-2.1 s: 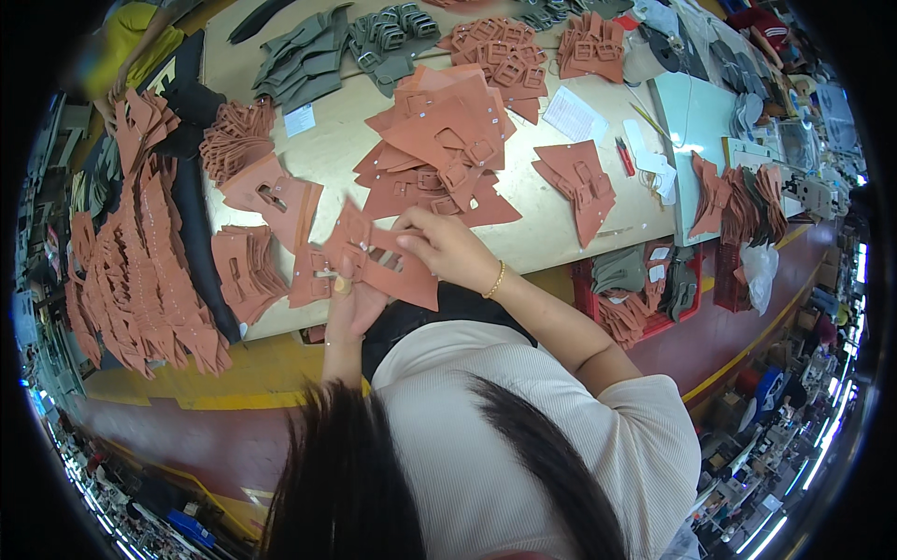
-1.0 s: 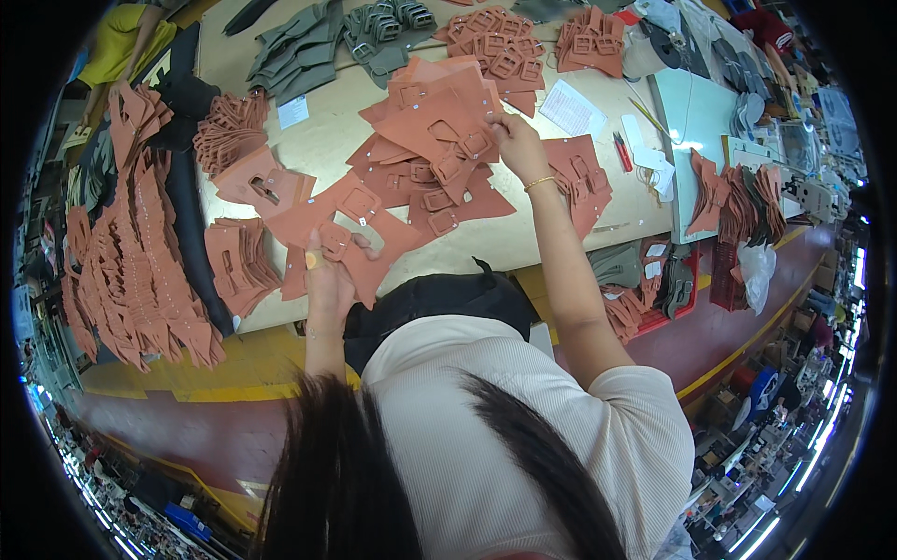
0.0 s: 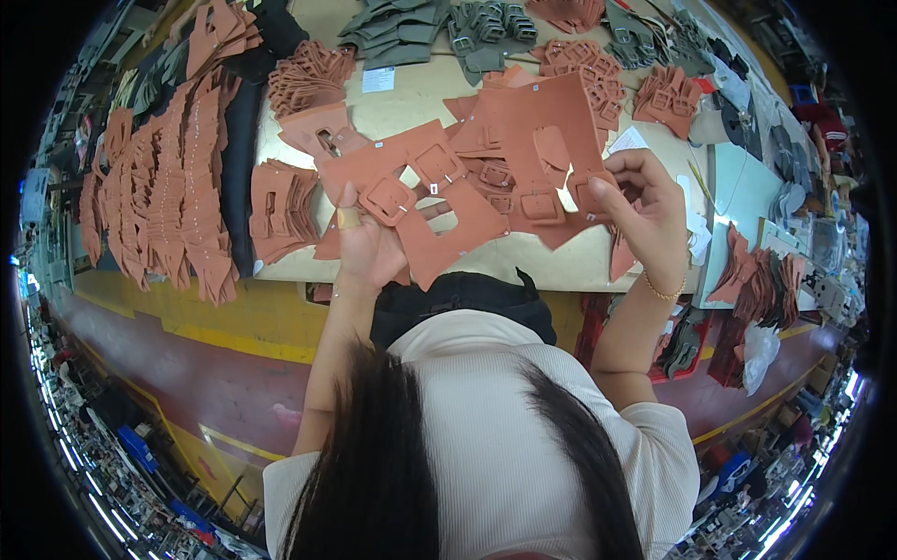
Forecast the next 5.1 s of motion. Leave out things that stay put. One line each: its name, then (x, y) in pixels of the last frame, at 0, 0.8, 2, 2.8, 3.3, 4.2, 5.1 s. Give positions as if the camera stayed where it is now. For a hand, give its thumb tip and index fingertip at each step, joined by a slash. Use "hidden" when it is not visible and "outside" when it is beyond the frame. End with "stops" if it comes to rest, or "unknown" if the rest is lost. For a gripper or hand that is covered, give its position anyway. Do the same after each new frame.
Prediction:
salmon buckled shoe upper: (416, 196) (408, 194) (380, 226) (380, 227) (386, 234) (386, 228) (412, 194)
salmon buckled shoe upper: (547, 154) (552, 196) (457, 192) (461, 195) (446, 188) (462, 210) (656, 180)
left hand: (343, 180)/(406, 158) (327, 199)/(394, 161) (337, 196)/(400, 163) (342, 199)/(408, 166) (342, 211)/(402, 172) (351, 205)/(412, 172) (352, 232)/(407, 158)
right hand: (595, 180)/(602, 169) (599, 195)/(602, 190) (552, 146)/(507, 157) (567, 139)/(513, 155) (529, 176)/(508, 161) (538, 168)/(505, 158) (699, 197)/(701, 173)

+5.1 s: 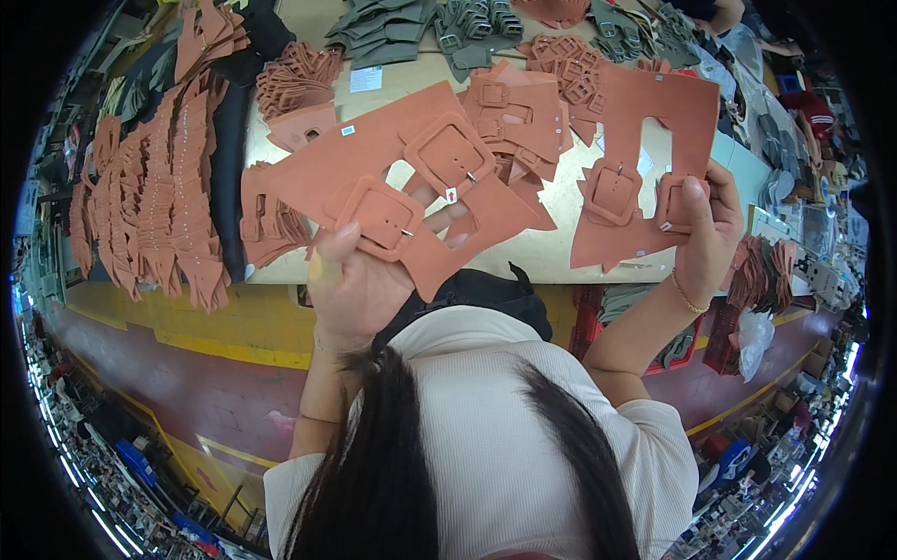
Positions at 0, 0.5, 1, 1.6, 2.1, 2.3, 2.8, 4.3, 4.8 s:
salmon buckled shoe upper: (406, 185) (413, 198) (427, 221) (418, 208) (414, 226) (412, 227) (419, 200) (357, 239) (317, 243)
salmon buckled shoe upper: (648, 165) (594, 162) (531, 131) (545, 123) (536, 123) (535, 123) (570, 129) hidden hidden
left hand: (348, 223)/(400, 150) (380, 239)/(422, 178) (398, 313)/(447, 211) (348, 309)/(440, 241) (374, 332)/(423, 275) (361, 328)/(417, 274) (359, 190)/(415, 171) (344, 248)/(349, 270) (400, 226)/(407, 249)
right hand: (690, 182)/(691, 159) (620, 167)/(610, 146) (499, 229)/(515, 177) (492, 239)/(521, 193) (488, 235)/(519, 196) (489, 235)/(518, 199) (582, 169)/(587, 129) (530, 170)/(531, 153) (531, 104)/(538, 98)

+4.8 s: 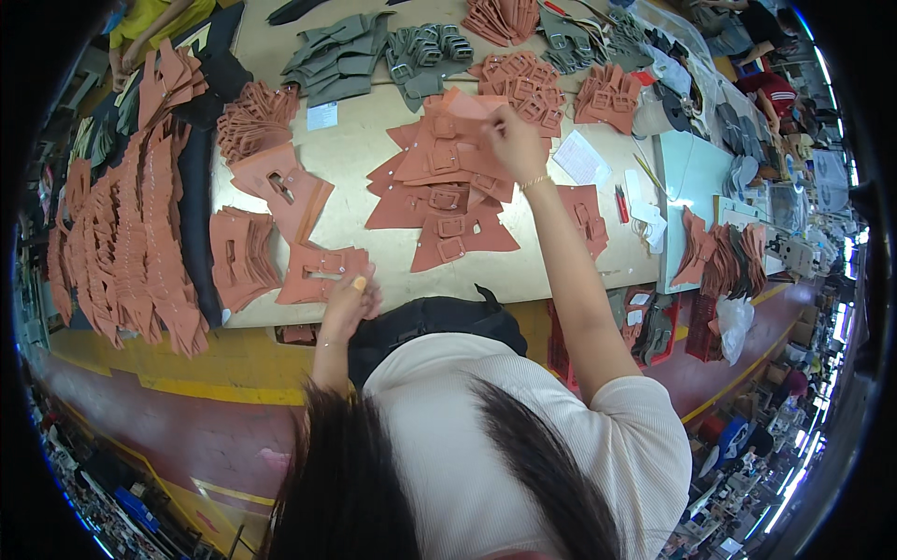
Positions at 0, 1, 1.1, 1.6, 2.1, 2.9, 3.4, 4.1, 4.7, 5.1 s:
salmon buckled shoe upper: (467, 137) (312, 245) (319, 248) (318, 246) (236, 237) (178, 306) (344, 338) (357, 249) (285, 258) (256, 288)
salmon buckled shoe upper: hidden (457, 146) (461, 144) (464, 143) (347, 237) (353, 242) (364, 245) (294, 262) (262, 317) hidden
left hand: (366, 263)/(375, 284) (329, 253)/(339, 240) (320, 257)/(335, 243) (288, 234)/(336, 212) (268, 262)/(335, 208) (346, 295)/(352, 224) (310, 231)/(337, 202) (304, 254)/(320, 216) (275, 326)/(280, 259) (240, 278)/(243, 252)
right hand: (483, 129)/(490, 122) (487, 151)/(494, 133) (491, 151)/(497, 138) (495, 160)/(493, 145) (415, 251)/(410, 233) (437, 251)/(430, 231) (422, 225)/(422, 208) (350, 338)/(337, 326) (320, 429)/(301, 423) (470, 216)/(467, 205)

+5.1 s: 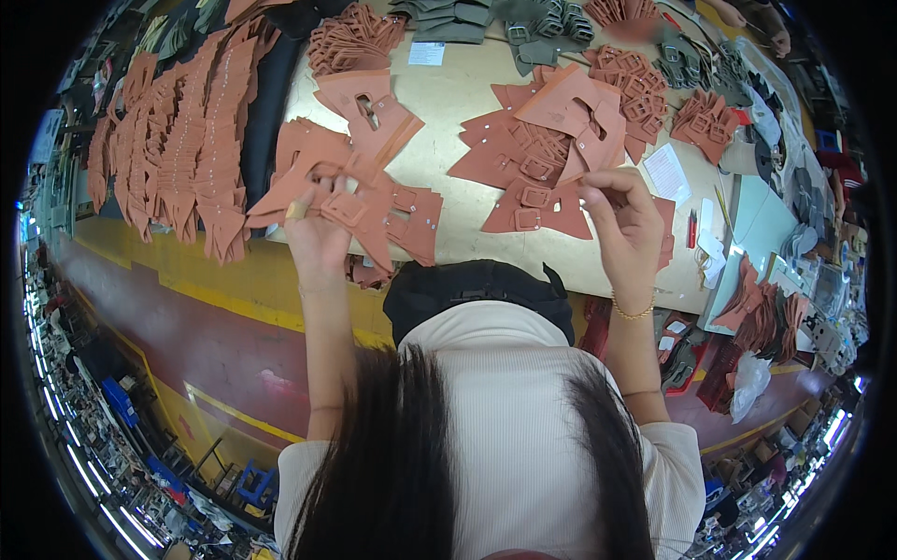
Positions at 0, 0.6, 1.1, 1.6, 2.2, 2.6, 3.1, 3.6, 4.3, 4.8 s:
salmon buckled shoe upper: (334, 199) (386, 215) (388, 219) (380, 213) stops
salmon buckled shoe upper: (579, 112) (579, 112) (571, 109) (566, 108) (515, 198) (570, 165) (619, 158) (557, 190) (522, 247) (531, 244)
salmon buckled shoe upper: hidden (579, 158) (579, 158) (579, 158) (594, 121) stops
red thread snips: (691, 230) (691, 230) (691, 230) (691, 230) (691, 230) (690, 218) (693, 222) (686, 261) (625, 289) (605, 298)
left hand: (307, 189)/(316, 163) (375, 225)/(369, 210) (367, 228)/(371, 247) (433, 218)/(430, 231) (505, 187)/(512, 172) (566, 208)/(565, 142) (649, 236)/(618, 127) (594, 277)/(605, 151) (570, 325)/(581, 233) (564, 325)/(551, 244)
right hand: (586, 189)/(586, 178) (588, 180)/(586, 171) (608, 125)/(607, 113) (581, 105)/(584, 92) (575, 155)/(580, 141) (688, 221)/(696, 215) (690, 225)/(695, 223) (645, 259)/(681, 226) (576, 298)/(607, 243) (567, 313)/(612, 281)

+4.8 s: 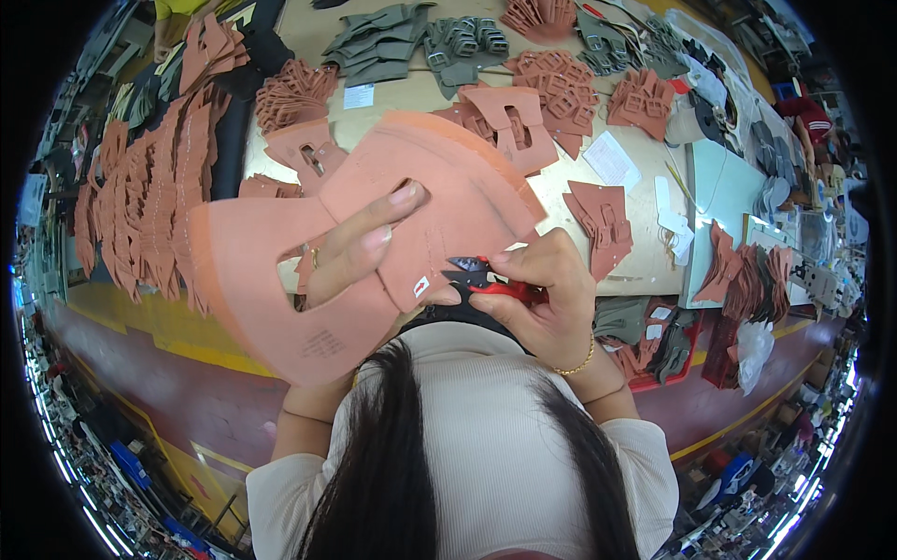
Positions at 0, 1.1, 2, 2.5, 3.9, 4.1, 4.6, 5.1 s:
salmon buckled shoe upper: (513, 125) (513, 125) (513, 125) (513, 125) (397, 214) (401, 215) (374, 134) (372, 126)
red thread snips: (491, 280) (492, 277) (544, 289) (574, 183) (456, 200) (455, 198) (487, 190) (481, 172)
left hand: (462, 315)/(386, 233) (434, 288)/(419, 246) (429, 270)/(396, 208) (343, 224)/(356, 207) (356, 194)/(392, 196) (369, 197)/(392, 198) (374, 120)/(377, 118) (345, 138)/(349, 140)
right hand: (469, 304)/(498, 263) (472, 303)/(499, 266) (470, 302)/(493, 264) (560, 176)/(558, 169) (443, 219)/(456, 217) (443, 221)/(455, 213) (478, 198)/(477, 204) (469, 181)/(472, 181)

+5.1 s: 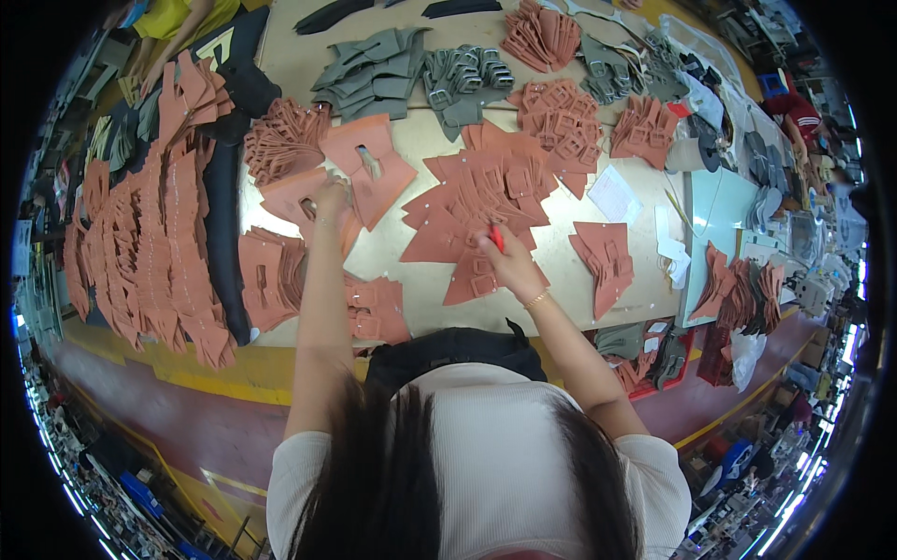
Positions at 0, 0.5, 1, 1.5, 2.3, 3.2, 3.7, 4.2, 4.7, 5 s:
salmon buckled shoe upper: (369, 164) (371, 166) (394, 167) (356, 159) (349, 167) stops
salmon shoe upper with orange edging: (306, 204) (307, 209) (310, 194) (317, 219) stops
red thread snips: (498, 238) (406, 152) (418, 129) (440, 215) (540, 229) (524, 233) (535, 260) (548, 291) stops
left hand: (342, 179)/(346, 180) (350, 171)/(355, 171) (298, 178)/(294, 170) (335, 170)/(330, 162) (402, 227)/(395, 207) (408, 281)/(402, 269) (427, 285)/(428, 277) (411, 290)/(416, 284) (411, 291)/(417, 285) (395, 275)/(409, 276)
right hand: (482, 237)/(482, 234) (398, 160)/(401, 163) (410, 142)/(410, 144) (433, 225)/(430, 223) (524, 227)/(535, 231) (510, 234)/(520, 223) (508, 248)/(517, 225) (468, 277)/(472, 275) (473, 239)/(478, 228) (462, 273)/(469, 257)

